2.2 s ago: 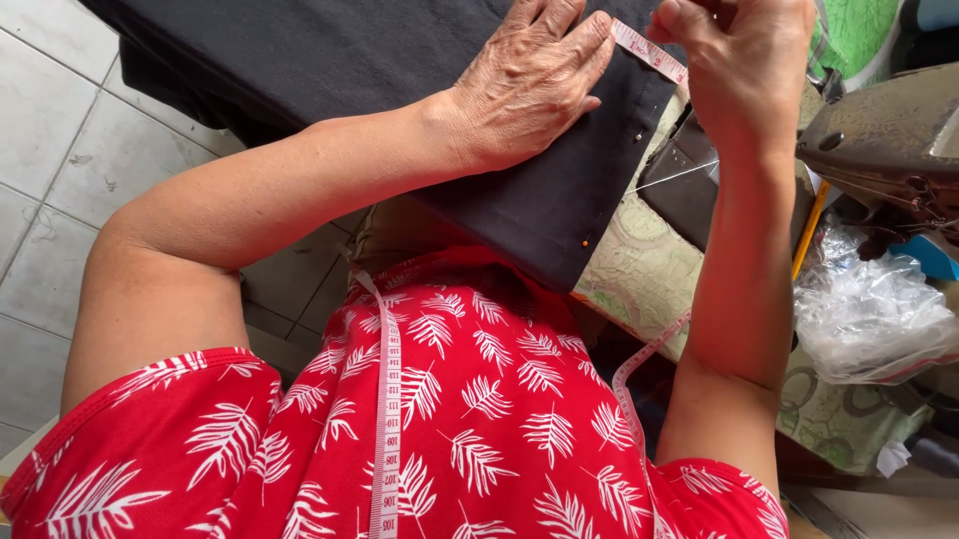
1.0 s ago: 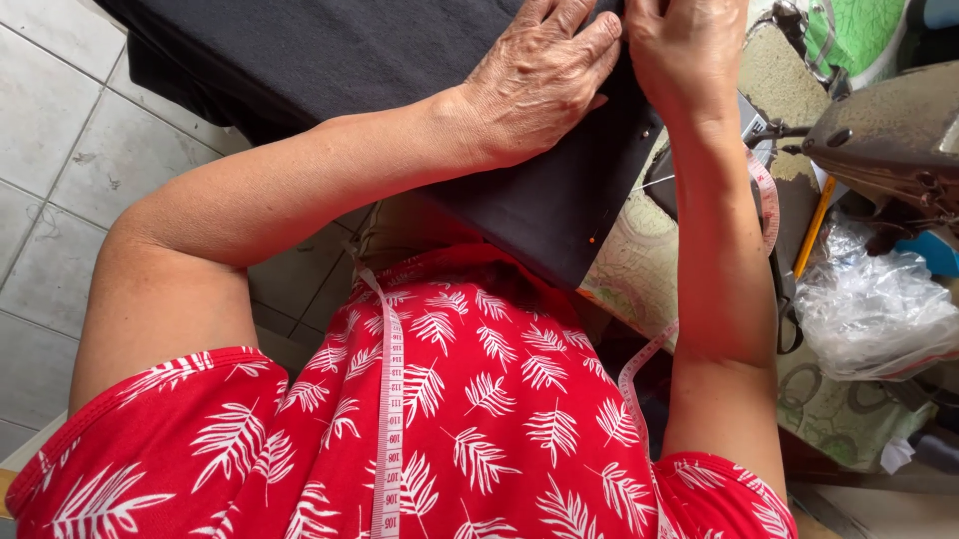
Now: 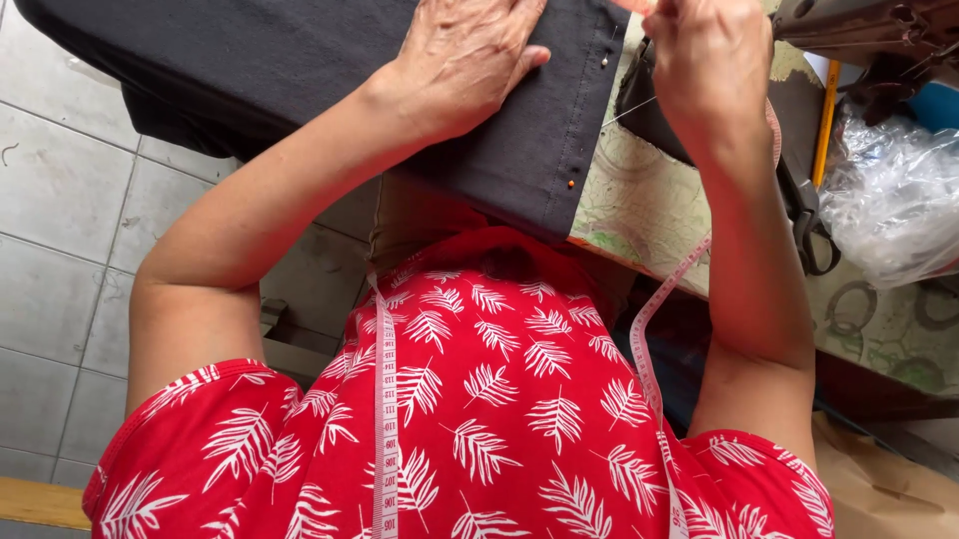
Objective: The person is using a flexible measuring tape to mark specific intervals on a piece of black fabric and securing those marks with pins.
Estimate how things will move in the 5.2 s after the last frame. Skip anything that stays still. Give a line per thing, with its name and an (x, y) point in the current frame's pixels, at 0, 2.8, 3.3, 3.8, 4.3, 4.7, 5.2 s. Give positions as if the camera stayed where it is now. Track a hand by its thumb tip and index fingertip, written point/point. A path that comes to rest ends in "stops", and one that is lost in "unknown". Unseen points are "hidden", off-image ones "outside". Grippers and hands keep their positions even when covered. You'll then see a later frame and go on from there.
pink measuring tape: (674, 277) (740, 92) (762, 247) (675, 339) (592, 7) outside outside
right hand: (662, 15)/(672, 30) (811, 183)/(799, 188) (895, 273)/(886, 269) (604, 207)/(606, 156) (631, 15)/(641, 34) (637, 7)/(641, 22) (651, 9)/(651, 9)

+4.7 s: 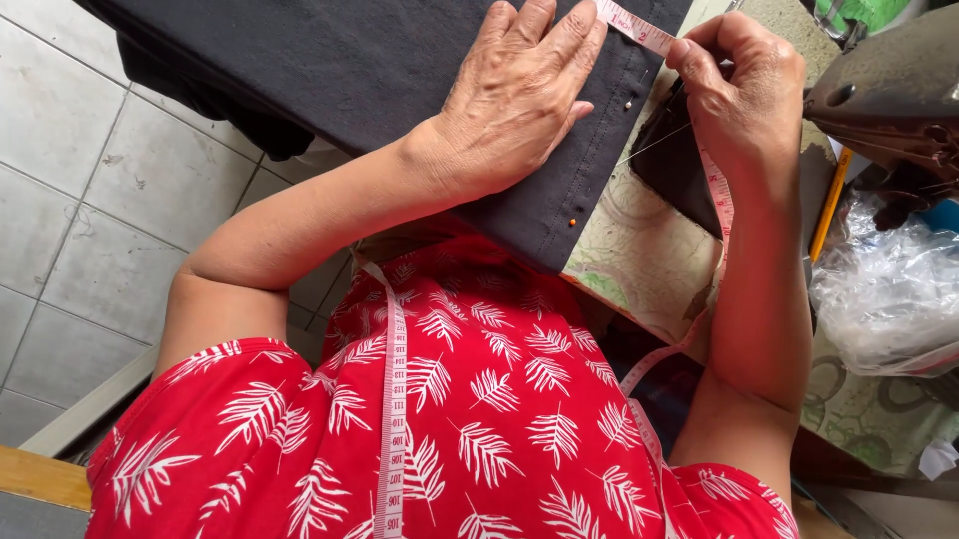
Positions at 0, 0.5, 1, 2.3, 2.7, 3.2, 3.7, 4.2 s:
pink measuring tape: (638, 30) (643, 31) (642, 30) (599, 120) (600, 122) (598, 123) (596, 122) (603, 354)
left hand: (592, 108)/(599, 19) (593, 105)/(599, 18) (591, 109)/(598, 16) (570, 174)/(565, 139) (570, 193)/(569, 112) (570, 193)/(565, 107) (574, 194)/(561, 109) (572, 185)/(556, 111)
right hand: (678, 47)/(678, 63) (692, 53)/(692, 53) (682, 52)/(688, 52) (648, 135)/(650, 136) (647, 136)/(647, 136) (648, 133)/(650, 134) (600, 76)/(603, 70) (561, 77)/(566, 67)

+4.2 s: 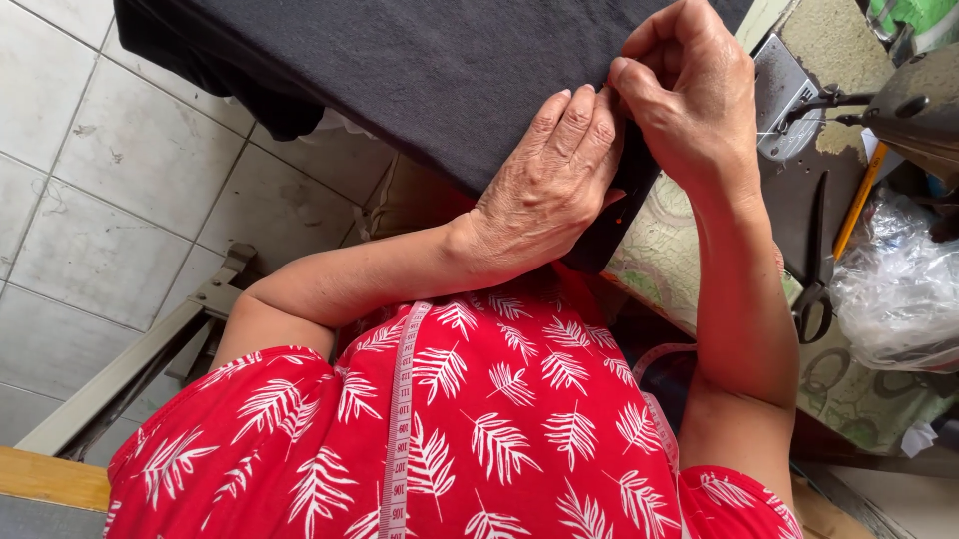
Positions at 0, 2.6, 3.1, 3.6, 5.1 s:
pink measuring tape: (653, 355) (702, 252) (682, 256) (700, 277) (680, 96)
black fabric: (427, 72) (453, 6) outside (384, 5) (428, 58)
left hand: (622, 183)/(616, 107) outside outside (585, 154)/(610, 20) (642, 185)/(664, 93)
right hand: (626, 72)/(636, 62) outside outside outside/(812, 7) (728, 101)/(726, 100)

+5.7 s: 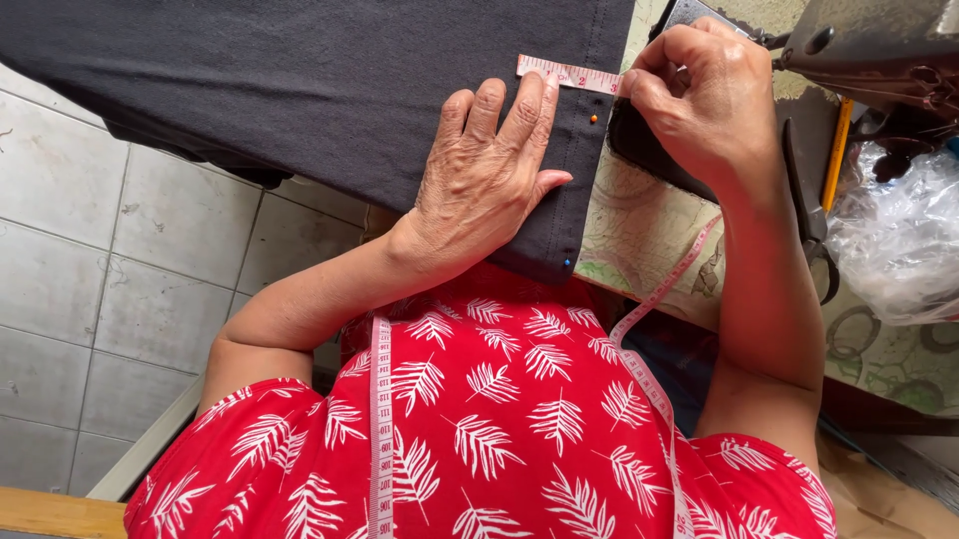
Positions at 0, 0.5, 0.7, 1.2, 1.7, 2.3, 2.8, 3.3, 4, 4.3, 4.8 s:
pink measuring tape: (578, 76) (578, 78) (578, 80) (575, 75) (714, 126) (711, 123) (609, 88) (589, 135) (562, 182) stops
orange tailor's chalk: hidden hidden hidden hidden (518, 43) (523, 23) hidden hidden hidden hidden hidden
left hand: (568, 175)/(550, 81) (568, 176)/(549, 79) (569, 177)/(550, 82) (582, 177)/(548, 80) (578, 176)/(547, 80) (576, 171)/(548, 84) (538, 68)/(543, 80) (537, 127)/(538, 127) (509, 173)/(507, 187) (538, 220)/(539, 185) (554, 240)/(536, 183)
right hand: (633, 78)/(637, 83) (637, 80)/(637, 87) (636, 81)/(637, 88) (603, 54)/(586, 33) (533, 39)/(525, 34) (538, 11)/(542, 25) (635, 10)/(649, 34) (633, 130)/(643, 138) (609, 180)/(619, 190) (611, 180)/(618, 186) (602, 177)/(618, 187)

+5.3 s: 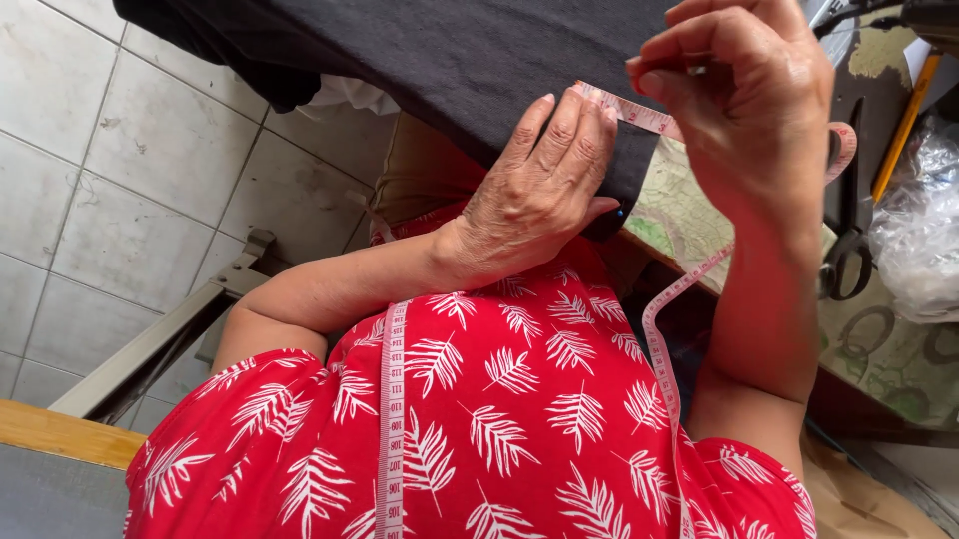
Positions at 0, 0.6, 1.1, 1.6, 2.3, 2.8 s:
pink measuring tape: (637, 114) (814, 141) (809, 147) (805, 147) (814, 149) (633, 111)
orange tailor's chalk: (640, 69) (618, 62) (601, 57) (580, 77) hidden hidden
right hand: (635, 69)/(651, 54) (597, 57)/(604, 52) (611, 62)/(609, 52) (602, 73)/(600, 62) (600, 57)/(600, 49) (672, 101)/(694, 90)

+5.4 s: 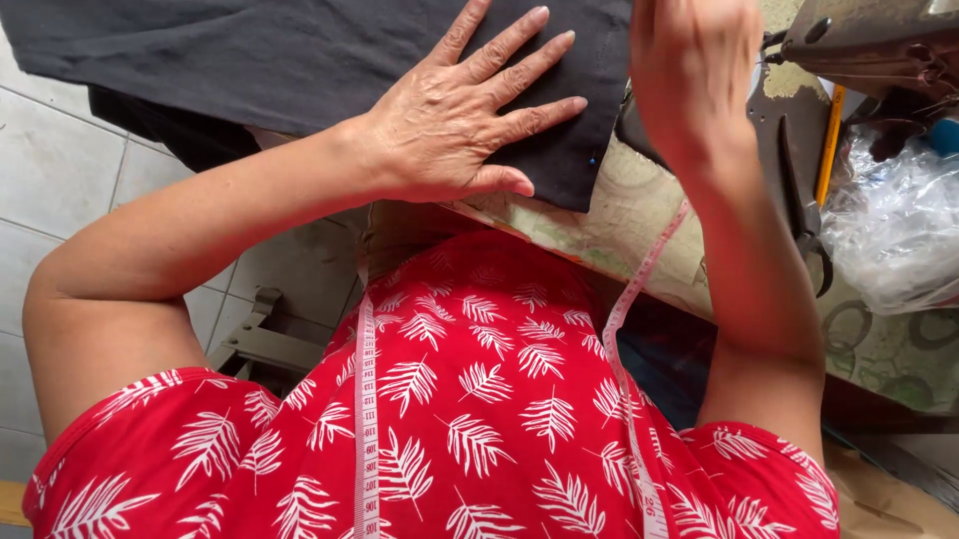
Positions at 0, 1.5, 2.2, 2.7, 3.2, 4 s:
black fabric: (322, 60) (363, 97) stops
left hand: (539, 195)/(584, 102) (584, 211)/(554, 116) (585, 208)/(563, 119) (586, 217)/(561, 130) (583, 217)/(561, 132) (593, 240)/(555, 130)

